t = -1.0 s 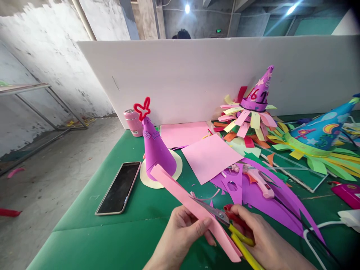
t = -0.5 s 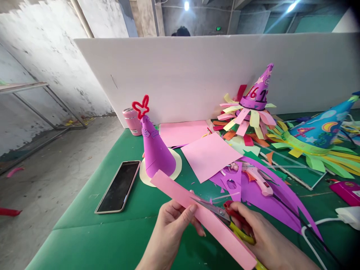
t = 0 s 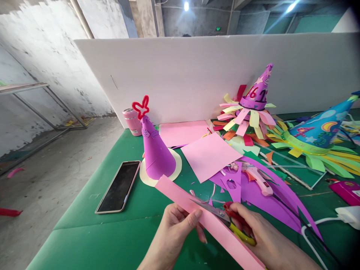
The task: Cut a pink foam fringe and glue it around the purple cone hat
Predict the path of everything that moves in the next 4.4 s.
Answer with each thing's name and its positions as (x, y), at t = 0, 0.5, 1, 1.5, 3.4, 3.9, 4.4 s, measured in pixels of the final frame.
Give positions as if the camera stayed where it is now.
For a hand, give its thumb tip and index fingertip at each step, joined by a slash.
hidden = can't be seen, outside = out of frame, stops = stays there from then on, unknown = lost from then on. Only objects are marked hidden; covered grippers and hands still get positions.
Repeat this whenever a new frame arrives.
pink foam strip: (205, 218) (207, 222) (212, 226) (182, 199) (162, 184) (160, 192) (159, 197)
scissors with yellow and red handles: (226, 218) (226, 219) (233, 201) (235, 195) hidden (225, 204) (225, 204)
left hand: (202, 207)/(206, 225) (208, 214)/(212, 226) (211, 219)/(214, 231) (186, 195)/(187, 204) (202, 175)/(204, 178) stops
right hand: (228, 235)/(225, 217) (228, 236)/(226, 221) (229, 219)/(232, 207) (229, 204)/(228, 200) unknown

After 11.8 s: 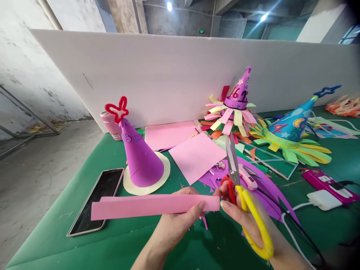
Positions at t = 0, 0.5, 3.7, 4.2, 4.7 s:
pink foam strip: (156, 205) (163, 194) (135, 219) (206, 217) (221, 226)
scissors with yellow and red handles: (236, 184) (231, 188) (219, 207) (242, 170) (246, 160)
left hand: (205, 199)/(200, 212) (202, 195)/(201, 203) (191, 189)/(192, 198) outside outside
right hand: (222, 198)/(220, 191) (216, 200)/(214, 192) (218, 216)/(213, 223) (234, 188)/(227, 185) (227, 176)/(230, 171)

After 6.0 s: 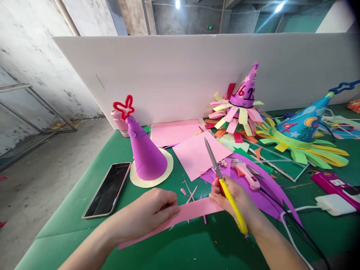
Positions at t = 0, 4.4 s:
pink foam strip: (177, 215) (137, 193)
scissors with yellow and red handles: (220, 177) (206, 207)
left hand: (180, 207)/(166, 223) (181, 172)/(187, 185)
right hand: (209, 193)/(213, 188) (203, 218)/(198, 231)

